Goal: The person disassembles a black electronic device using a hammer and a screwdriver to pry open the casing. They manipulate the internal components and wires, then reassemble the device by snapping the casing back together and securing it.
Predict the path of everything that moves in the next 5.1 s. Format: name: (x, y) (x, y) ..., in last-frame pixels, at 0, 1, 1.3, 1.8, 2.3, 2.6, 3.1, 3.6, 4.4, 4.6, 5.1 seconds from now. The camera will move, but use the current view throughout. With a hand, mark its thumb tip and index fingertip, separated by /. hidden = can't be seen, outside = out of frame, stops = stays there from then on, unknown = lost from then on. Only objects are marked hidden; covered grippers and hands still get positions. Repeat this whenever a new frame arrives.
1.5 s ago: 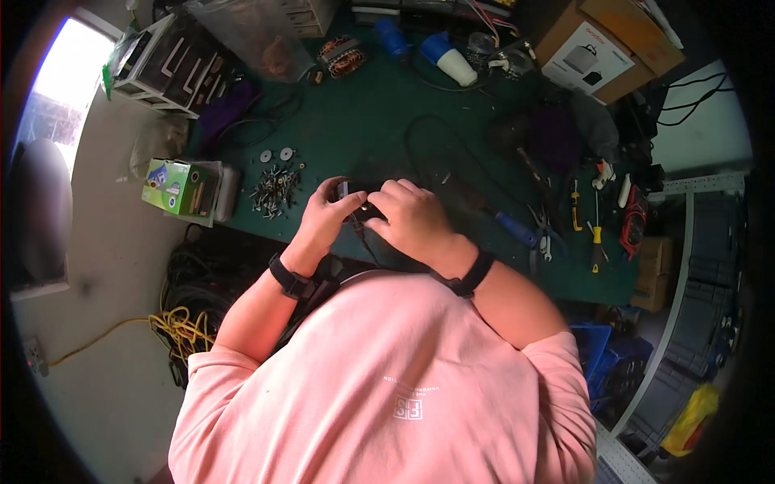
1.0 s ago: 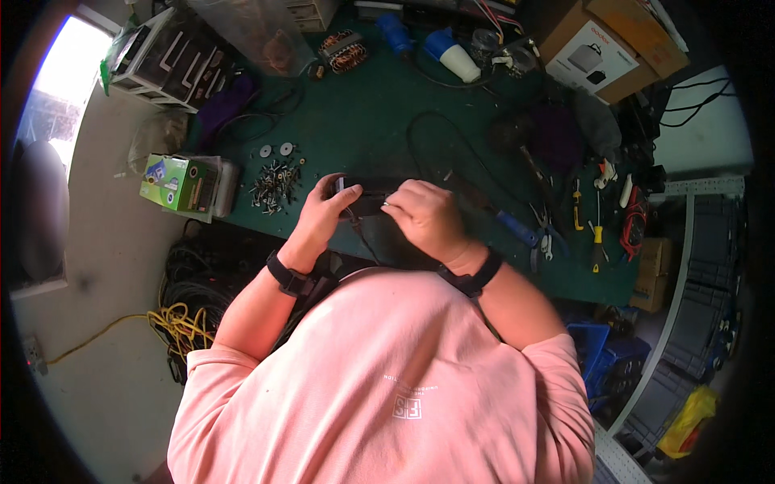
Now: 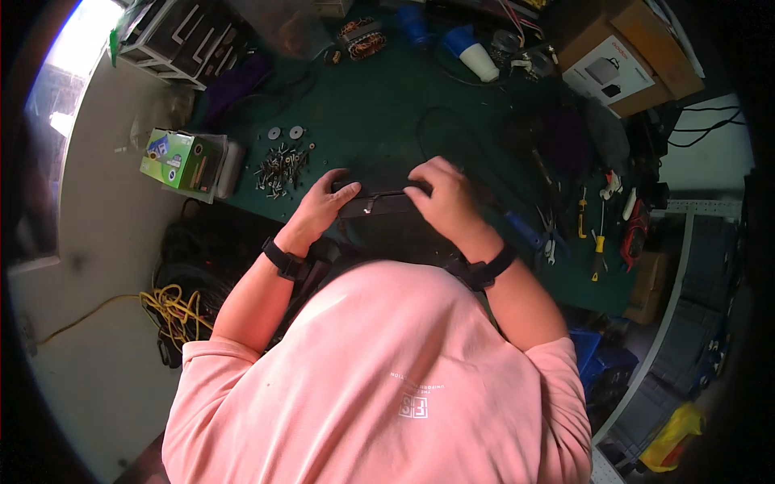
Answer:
black charger with fan grille and cable: (379, 200) (378, 194) (381, 191) (380, 200) (401, 191) (402, 189) (402, 201) (404, 209) (406, 215) (405, 212) (393, 216)
small silver metal prying tool: (368, 208) (357, 207) (342, 210) (368, 218) hidden hidden hidden hidden (374, 247) stops
left hand: (358, 184)/(348, 172) (352, 215)/(343, 162) (358, 219)/(359, 169) (361, 226)/(365, 168) (396, 215)/(404, 161) (391, 216)/(392, 160) (395, 231)/(393, 174) (392, 241)/(416, 167) (388, 240)/(418, 171) (389, 234)/(419, 170) (384, 239)/(410, 185)
right hand: (407, 190)/(412, 181) (410, 216)/(409, 165) (402, 202)/(402, 164) (412, 192)/(404, 172) (436, 193)/(446, 144) (419, 207)/(427, 175) (425, 205)/(433, 181) (428, 205)/(431, 192) (391, 241)/(423, 179) (389, 237)/(420, 177) (384, 232)/(409, 188)

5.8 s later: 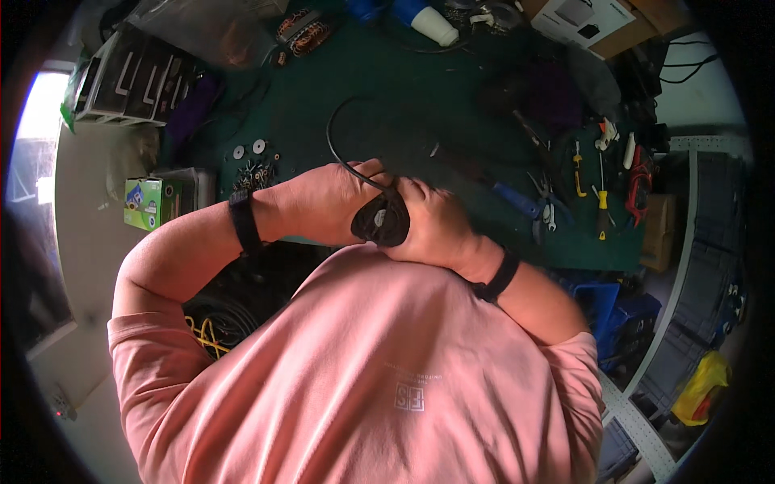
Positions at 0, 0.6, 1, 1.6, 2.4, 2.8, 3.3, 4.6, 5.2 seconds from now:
black charger with fan grille and cable: (381, 218) (392, 202) (417, 169) (407, 172) (409, 178) (416, 166) (406, 180) (422, 165) (415, 175)
small silver metal prying tool: hidden hidden (361, 236) hidden hidden hidden (384, 217) (431, 191) hidden
left hand: (368, 235)/(391, 187) (384, 244)/(394, 162) (427, 182)/(403, 135) (401, 154)/(404, 141) (410, 182)/(403, 153) (418, 159)/(403, 142) (377, 215)/(383, 156) (409, 208)/(387, 143) (400, 220)/(388, 150)
right hand: (384, 234)/(395, 187) (377, 223)/(398, 171) (399, 200)/(411, 162) (393, 199)/(414, 154) (427, 168)/(433, 154) (398, 196)/(421, 141) (426, 198)/(431, 149) (432, 190)/(437, 194) (449, 171)/(458, 172)

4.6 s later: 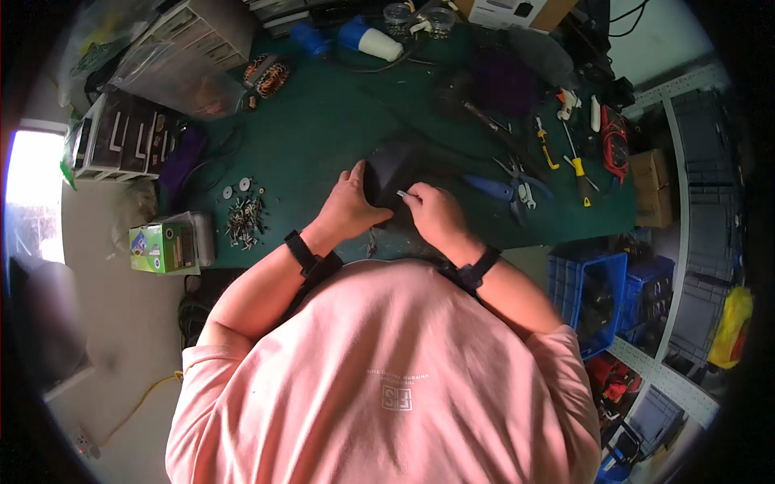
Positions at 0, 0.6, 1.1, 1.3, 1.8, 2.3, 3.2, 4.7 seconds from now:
black charger with fan grille and cable: (392, 174) (388, 185) (379, 195) (384, 186) (385, 195) (382, 193) (388, 201) (389, 214)
left hand: (387, 216)/(357, 161) (381, 228)/(359, 167) (364, 232)/(359, 169) (385, 220)/(361, 162) (380, 226)/(375, 162) (381, 223)/(374, 163) (377, 232)/(384, 170) (391, 239)/(390, 185)
right hand: (405, 195)/(412, 198) (417, 174)/(426, 174) (411, 186)/(419, 183) (406, 187)/(413, 183) (414, 200)/(419, 194) (413, 200)/(416, 192) (418, 208)/(425, 202) (420, 220)/(427, 217)

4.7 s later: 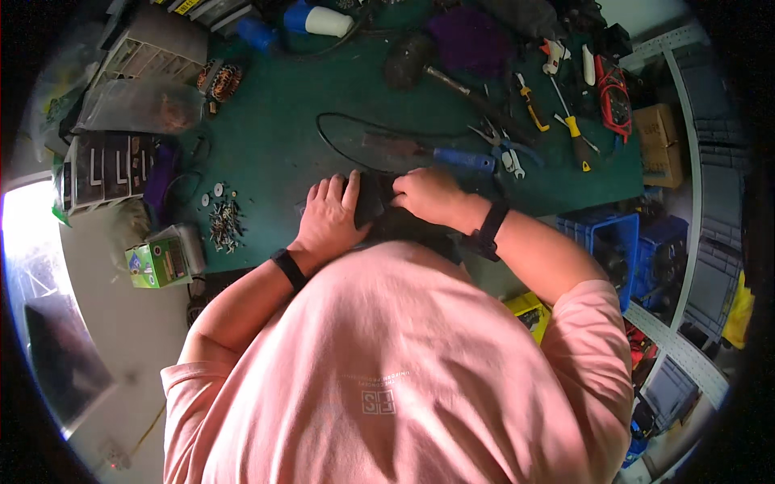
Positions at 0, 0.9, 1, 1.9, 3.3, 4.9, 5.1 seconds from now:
black charger with fan grille and cable: (360, 200) (364, 199) (368, 199) (348, 194) (306, 209) (317, 195) (318, 192)
small silver metal prying tool: hidden hidden hidden hidden (323, 215) (335, 199) (339, 191)
left hand: (366, 224)/(355, 169) (370, 223)/(354, 171) (376, 224)/(362, 168) (355, 220)/(335, 165) (317, 241)/(281, 176) (335, 225)/(304, 162) (336, 225)/(306, 162)
right hand: (394, 202)/(402, 197) (393, 199)/(400, 201) (403, 193)/(411, 196) (377, 202)/(389, 202) (333, 221)/(339, 216) (338, 202)/(350, 191) (340, 194)/(345, 181)

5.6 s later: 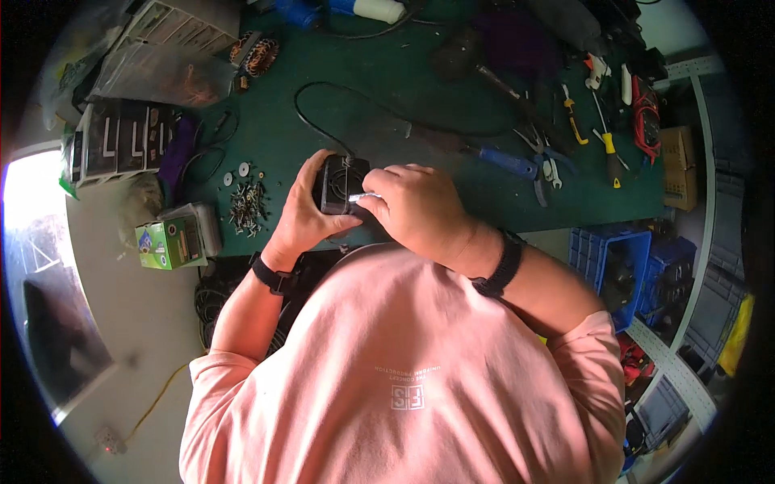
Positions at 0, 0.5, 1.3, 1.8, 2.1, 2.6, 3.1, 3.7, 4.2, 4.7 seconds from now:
black charger with fan grille and cable: (343, 185) (318, 199) (319, 203) (319, 208) (319, 209) (334, 192) (335, 186) (329, 190) (350, 184) (371, 187)
small silver metal prying tool: (362, 197) (317, 221) (321, 227) (315, 233) (313, 233) (305, 212) (307, 202) (306, 203) (348, 192) (375, 197)
left hand: (361, 224)/(331, 153) (327, 237)/(305, 159) (330, 242)/(317, 165) (326, 249)/(314, 168) (320, 249)/(295, 176) (341, 221)/(316, 166) (341, 217)/(316, 162) (341, 218)/(315, 164) (364, 210)/(331, 158) (379, 214)/(349, 163)
right hand: (362, 203)/(371, 189) (336, 240)/(325, 223) (343, 235)/(328, 207) (336, 223)/(306, 156) (332, 224)/(308, 169) (348, 206)/(336, 158) (364, 160)/(353, 154) (349, 180)/(339, 164) (359, 154)/(367, 148) (384, 153)/(391, 154)

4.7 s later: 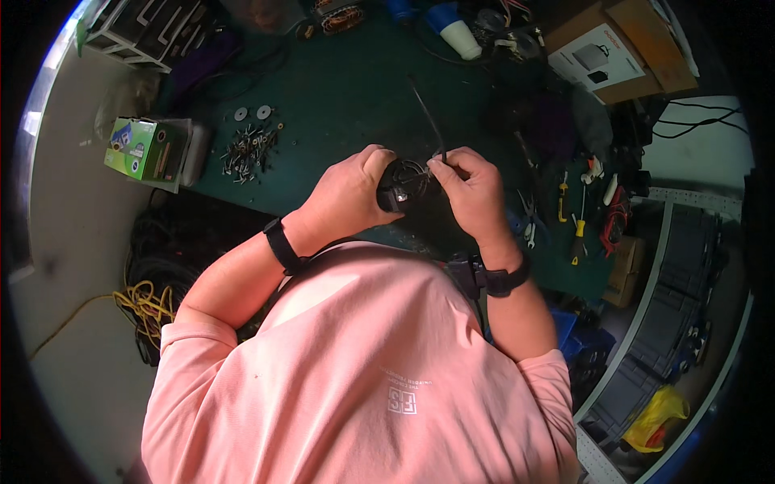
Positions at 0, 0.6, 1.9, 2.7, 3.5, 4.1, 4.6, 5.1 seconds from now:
black charger with fan grille and cable: (403, 185) (393, 179) (443, 196) (423, 202) (427, 195) (424, 188) (426, 190) (429, 194)
small silver metal prying tool: (401, 196) (385, 190) hidden hidden hidden hidden hidden hidden
left hand: (395, 212)/(393, 156) (387, 212)/(371, 152) (431, 219)/(455, 164) (416, 221)/(450, 186) (418, 218)/(450, 170) (411, 210)/(433, 160) (413, 211)/(437, 160) (415, 214)/(440, 166)
right hand: (433, 163)/(436, 166) (406, 184)/(425, 145) (449, 218)/(456, 220) (426, 220)/(421, 220) (418, 211)/(418, 201) (415, 204)/(424, 207) (417, 209)/(427, 216) (419, 211)/(434, 224)

